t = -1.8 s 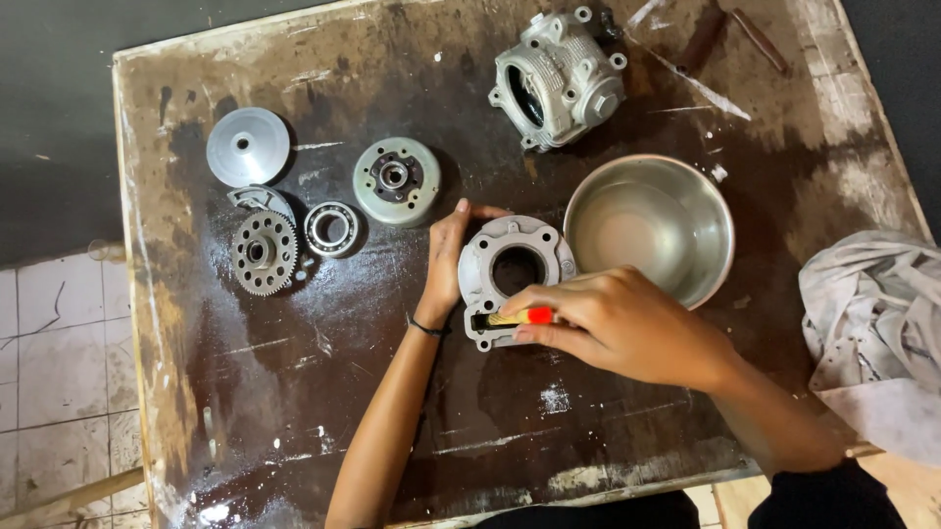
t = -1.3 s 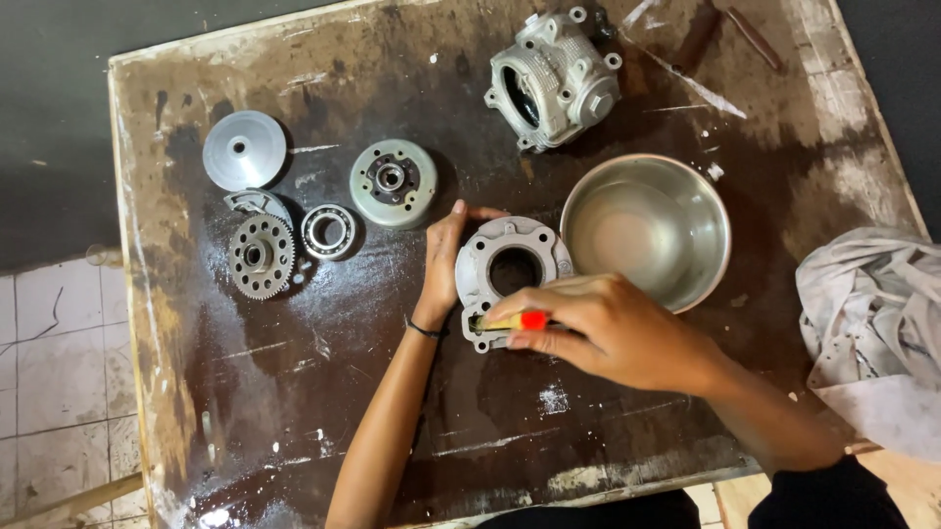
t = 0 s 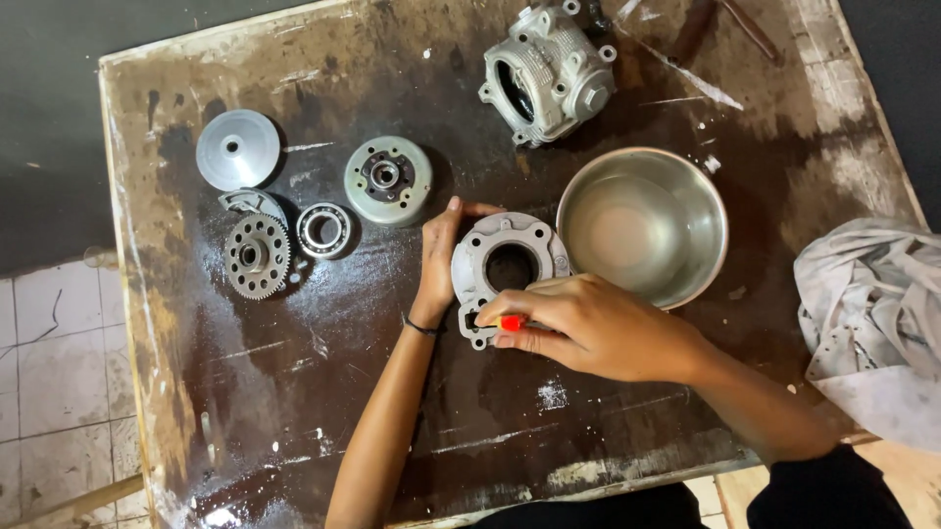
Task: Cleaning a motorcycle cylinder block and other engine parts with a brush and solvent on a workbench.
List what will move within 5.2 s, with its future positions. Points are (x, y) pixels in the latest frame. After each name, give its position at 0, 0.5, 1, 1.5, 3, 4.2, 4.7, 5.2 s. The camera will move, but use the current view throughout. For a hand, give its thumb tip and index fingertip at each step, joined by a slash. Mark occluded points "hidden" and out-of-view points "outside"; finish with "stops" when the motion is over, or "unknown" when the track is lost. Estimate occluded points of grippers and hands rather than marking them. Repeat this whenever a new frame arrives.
right hand: (503, 347)/(486, 321) (512, 348)/(490, 321) (521, 333)/(498, 310) (525, 341)/(513, 313) (515, 355)/(503, 330) (510, 350)/(496, 323) stops

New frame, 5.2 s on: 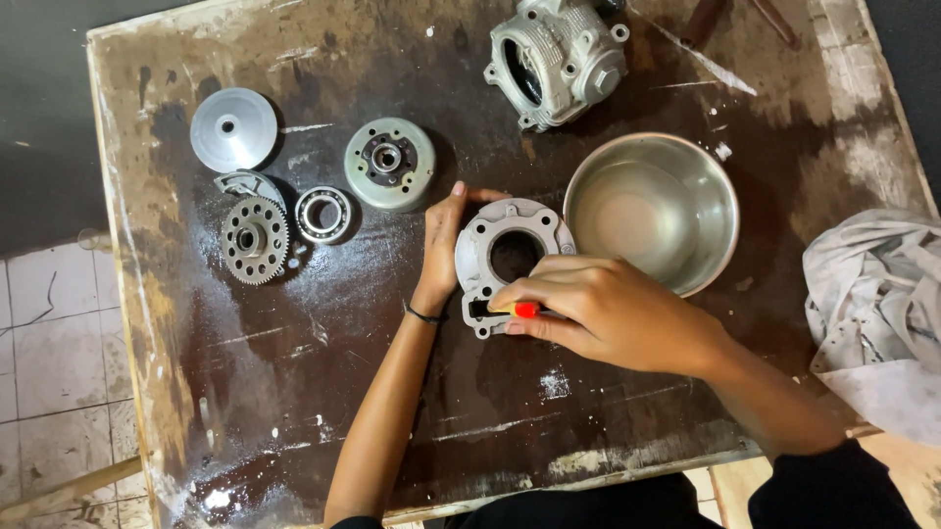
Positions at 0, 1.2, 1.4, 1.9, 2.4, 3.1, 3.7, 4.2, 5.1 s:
paintbrush with yellow handle and red tip: (510, 309) (512, 313) (512, 302) (511, 303) (508, 302) (513, 306) (510, 302) (512, 306) (551, 272)
right hand: (519, 335)/(503, 308) (515, 337)/(504, 313) (517, 330)/(504, 303) (519, 330)/(502, 301) (516, 328)/(501, 303) (521, 331)/(505, 304) (519, 326)/(503, 300) (525, 330)/(510, 304) (566, 292)/(564, 269)

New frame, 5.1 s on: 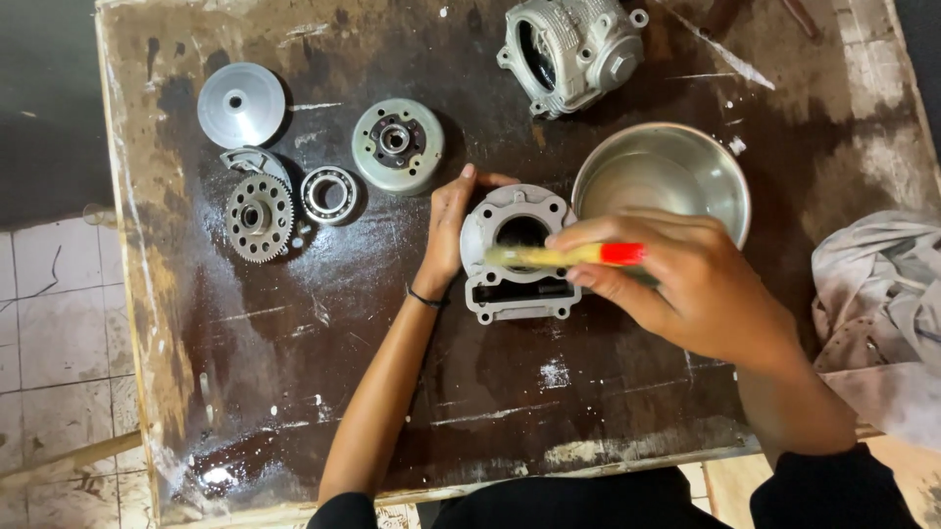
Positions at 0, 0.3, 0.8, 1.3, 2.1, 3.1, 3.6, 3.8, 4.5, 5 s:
paintbrush with yellow handle and red tip: (559, 256) (598, 280) (677, 328) (716, 331) (655, 254) (582, 327) (580, 303) (567, 273) (572, 302) (563, 286)
finned metal cylinder block: (520, 253) (523, 252) (544, 255) (514, 277) (517, 266) (515, 274) stops
left hand: (467, 167)/(511, 184) (490, 185)/(512, 178) (543, 343)/(568, 180) (512, 336)/(540, 196) (540, 324)/(473, 212) (473, 325)/(452, 201) (462, 140)/(507, 127) (472, 136)/(503, 117) (486, 134)/(504, 119) (485, 134)/(502, 119)
right hand: (573, 276)/(572, 252) (617, 305)/(600, 271) (701, 349)/(686, 327) (743, 344)/(727, 312) (688, 261)/(679, 224) (572, 344)/(547, 330) (565, 329)/(545, 310) (554, 303)/(527, 276) (566, 322)/(546, 315) (558, 285)/(542, 283)

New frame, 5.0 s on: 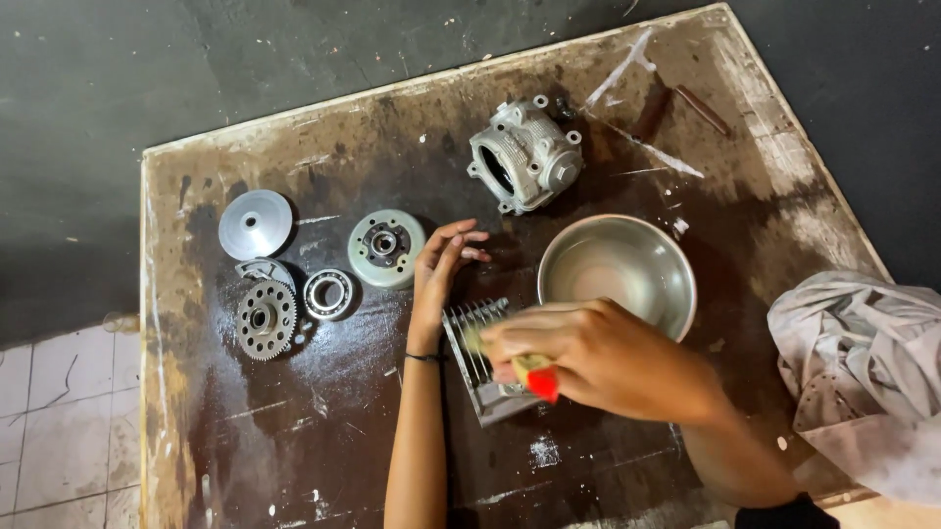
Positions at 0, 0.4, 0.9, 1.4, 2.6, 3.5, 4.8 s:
paintbrush with yellow handle and red tip: (522, 364) (515, 409) (515, 402) (512, 417) (489, 381) (473, 369) (488, 381)
right hand: (517, 364)/(505, 363) (512, 405)/(497, 408) (505, 396)/(507, 410) (507, 429)/(493, 426) (485, 397)/(472, 390) (476, 393)/(470, 382) (490, 416)/(476, 405)

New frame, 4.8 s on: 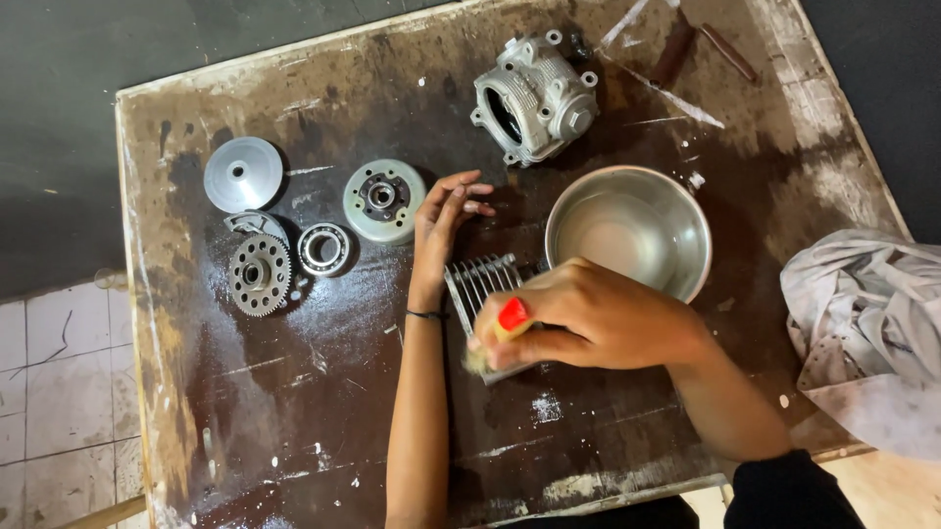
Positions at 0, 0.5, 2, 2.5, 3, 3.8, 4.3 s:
paintbrush with yellow handle and red tip: (497, 332) (483, 294) (487, 332) (488, 298) (483, 327) (483, 325) (493, 300)
right hand: (499, 369)/(483, 357) (480, 315)/(470, 300) (489, 365)/(475, 355) (484, 307)/(466, 289) (478, 349)/(474, 333) (478, 339)/(463, 332) (487, 287)/(464, 295)

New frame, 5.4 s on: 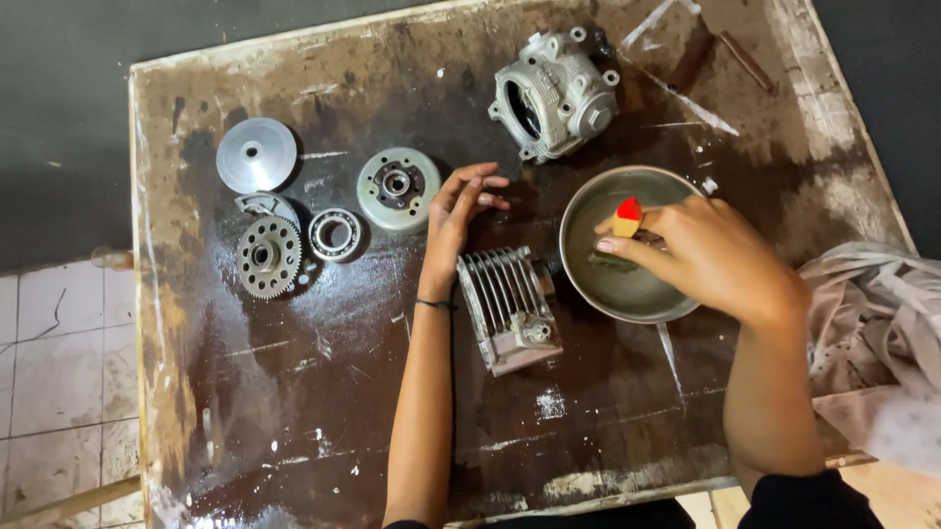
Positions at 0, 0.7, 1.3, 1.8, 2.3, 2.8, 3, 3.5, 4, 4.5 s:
paintbrush with yellow handle and red tip: (622, 231) (499, 346) (530, 360) (536, 349) (506, 370) (514, 381) (523, 413) (542, 325) (573, 354) (530, 360)
right hand: (613, 249)/(610, 232) (511, 327)/(464, 308) (518, 364)/(484, 343) (542, 342)/(493, 323) (521, 357)/(472, 337) (517, 383)/(473, 368) (522, 386)/(481, 384) (530, 332)/(504, 317) (563, 351)/(522, 332) (532, 349)/(486, 324)

